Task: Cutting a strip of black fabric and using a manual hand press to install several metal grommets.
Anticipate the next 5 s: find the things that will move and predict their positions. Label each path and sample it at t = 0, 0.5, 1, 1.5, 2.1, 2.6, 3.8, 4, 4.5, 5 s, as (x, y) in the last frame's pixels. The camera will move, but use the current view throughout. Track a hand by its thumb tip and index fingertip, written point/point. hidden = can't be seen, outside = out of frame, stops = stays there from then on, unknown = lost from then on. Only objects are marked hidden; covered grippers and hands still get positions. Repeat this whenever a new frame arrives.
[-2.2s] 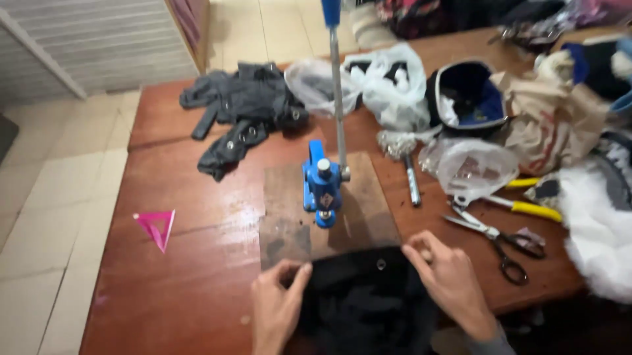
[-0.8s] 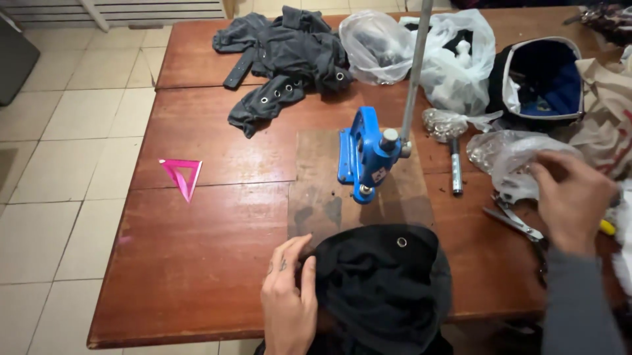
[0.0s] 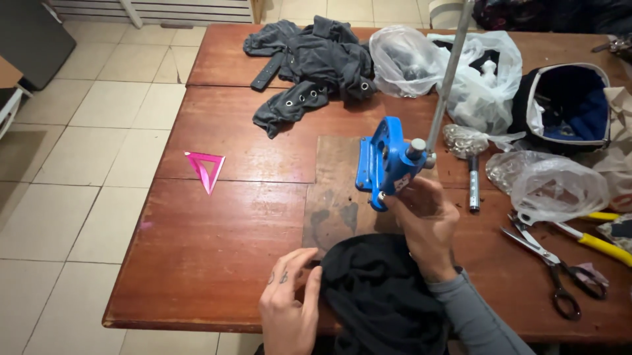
black fabric piece: (380, 291) (402, 299) (391, 289) (395, 282) (393, 273) (390, 259) (394, 268) (393, 271) (395, 268) (395, 276)
left hand: (316, 266)/(311, 248) (372, 245)/(356, 224) (356, 229)/(354, 229) (361, 223)/(356, 222) (350, 206)/(347, 208) (350, 187)/(343, 188) (394, 205)/(386, 184) (395, 205)/(387, 184) (395, 208)/(383, 185) (393, 208)/(382, 187)
right hand: (391, 199)/(407, 177) (413, 239)/(421, 210) (405, 236)/(404, 232) (425, 222)/(424, 211) (403, 215)/(400, 218) (397, 191)/(393, 183) (400, 189)/(400, 182) (400, 189)/(401, 183) (423, 163)/(438, 148) (407, 202)/(410, 193)

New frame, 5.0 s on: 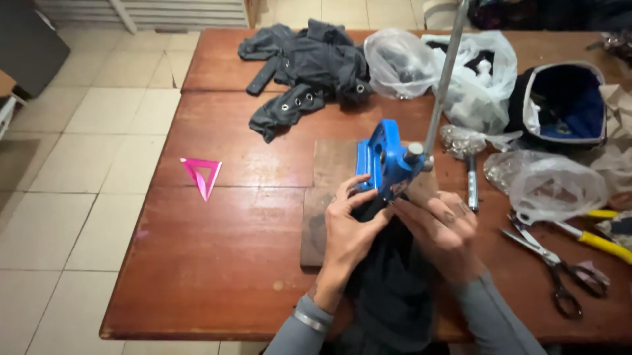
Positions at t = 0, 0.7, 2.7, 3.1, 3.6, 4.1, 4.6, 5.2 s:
black fabric piece: (393, 281) (387, 283) (388, 262) (395, 282) (396, 279) (399, 302) (410, 317) (420, 319)
blue hand press with lever: (396, 166) (396, 166) (399, 160) (412, 177) (398, 172) stops
metal grommet: hidden hidden hidden (389, 205) (390, 207) (396, 267) (418, 282) (426, 290)
left hand: (390, 212)/(378, 191) (385, 213)/(376, 190) (391, 211)/(381, 191) (396, 219)/(384, 196) (379, 218)/(371, 206) (391, 265)/(395, 262) (403, 275)/(410, 279) (414, 283)/(421, 290)
right hand: (403, 206)/(406, 198) (386, 206)/(388, 195) (482, 309)/(472, 302) outside (412, 207)/(404, 195) (431, 250)/(422, 246) (441, 279)/(451, 265) (462, 281)/(467, 274)

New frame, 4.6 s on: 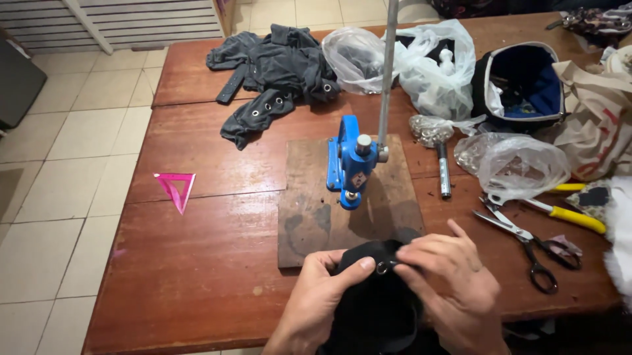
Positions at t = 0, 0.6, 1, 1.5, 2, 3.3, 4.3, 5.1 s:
black fabric piece: (375, 301) (385, 302) (385, 305) (387, 309) (413, 331) (362, 280) (362, 283) (364, 276)
metal grommet: (382, 267) (390, 274) (396, 277) (396, 277) hidden (391, 260) stops
left hand: (369, 262)/(377, 265) (378, 269)/(386, 275) (384, 272)/(390, 276) (387, 278)/(391, 279) (348, 317)/(338, 309) (300, 253)/(290, 239) stops
right hand: (402, 261)/(408, 248) (423, 262)/(428, 255) (404, 264)/(409, 262) (418, 255)/(432, 228) (471, 286)/(473, 281) (483, 175)/(487, 163) (424, 180)/(422, 168) (451, 129)/(446, 114)

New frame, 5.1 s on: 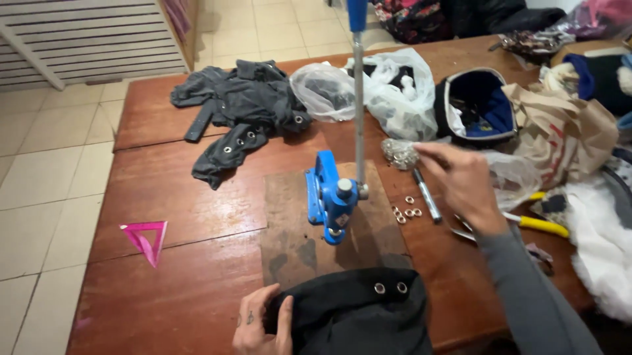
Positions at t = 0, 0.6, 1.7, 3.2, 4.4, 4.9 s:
black fabric piece: (355, 314) (361, 295) (356, 288) (354, 303) (355, 331) (354, 329)
clear plastic bag of washers: (325, 92) (350, 105) (359, 119) (335, 89) (337, 114) (337, 114)
left hand: (288, 296)/(275, 286) (297, 303)/(288, 295) (291, 293)/(281, 286) (286, 298)/(276, 290) (283, 310)/(269, 290) (286, 325)/(279, 310)
right hand: (422, 157)/(416, 143) (341, 111)/(338, 107) (349, 125)/(352, 124) (360, 76)/(354, 68) (398, 204)/(401, 188) (406, 225)/(406, 217)

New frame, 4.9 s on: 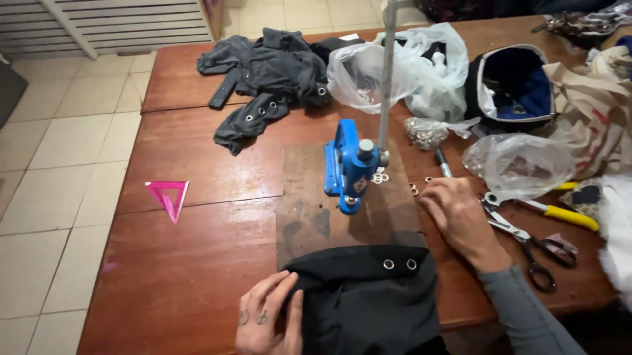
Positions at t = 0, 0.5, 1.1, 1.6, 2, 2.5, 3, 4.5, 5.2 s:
black fabric piece: (363, 298) (361, 301) (365, 306) (373, 311) (363, 296) (360, 266) (359, 267) (362, 272) (363, 278)
metal grommet: (389, 264) (384, 270) (382, 267) (382, 259) hidden hidden hidden (364, 206) hidden
left hand: (296, 289)/(291, 273) (308, 291)/(304, 279) (315, 282)/(311, 264) (342, 256)/(336, 245) (344, 243)/(338, 237) (331, 192)/(327, 193) (334, 187)/(327, 185) (352, 214)/(342, 193) (352, 218)/(342, 197)
right hand: (422, 204)/(423, 196) (362, 197)/(352, 197) (365, 199)/(364, 193) (379, 253)/(379, 239) (370, 238)/(369, 227) (363, 192)/(374, 184) (359, 187)/(377, 179) (376, 182)/(387, 174) (398, 179)/(410, 176)

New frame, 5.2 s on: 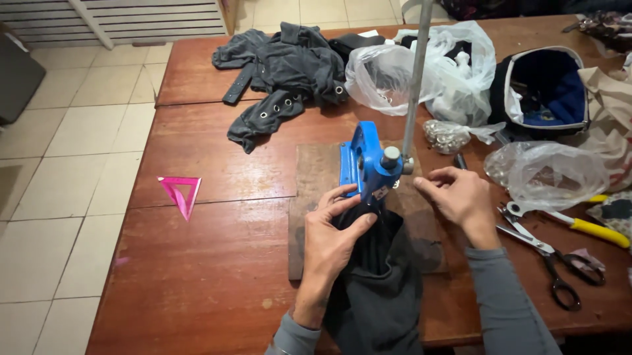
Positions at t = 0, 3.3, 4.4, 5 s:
black fabric piece: (380, 281) (371, 270) (389, 302) (385, 296)
metal grommet: hidden hidden (439, 264) (416, 264)
metal grommet: hidden (363, 203) (413, 267) (397, 260)
left hand: (371, 219)/(361, 196) (367, 216)/(358, 195) (326, 270)/(322, 274) (334, 242)/(324, 241)
right hand: (420, 180)/(432, 177) outside/(461, 341) (437, 242)/(432, 241) (456, 232)/(460, 227)

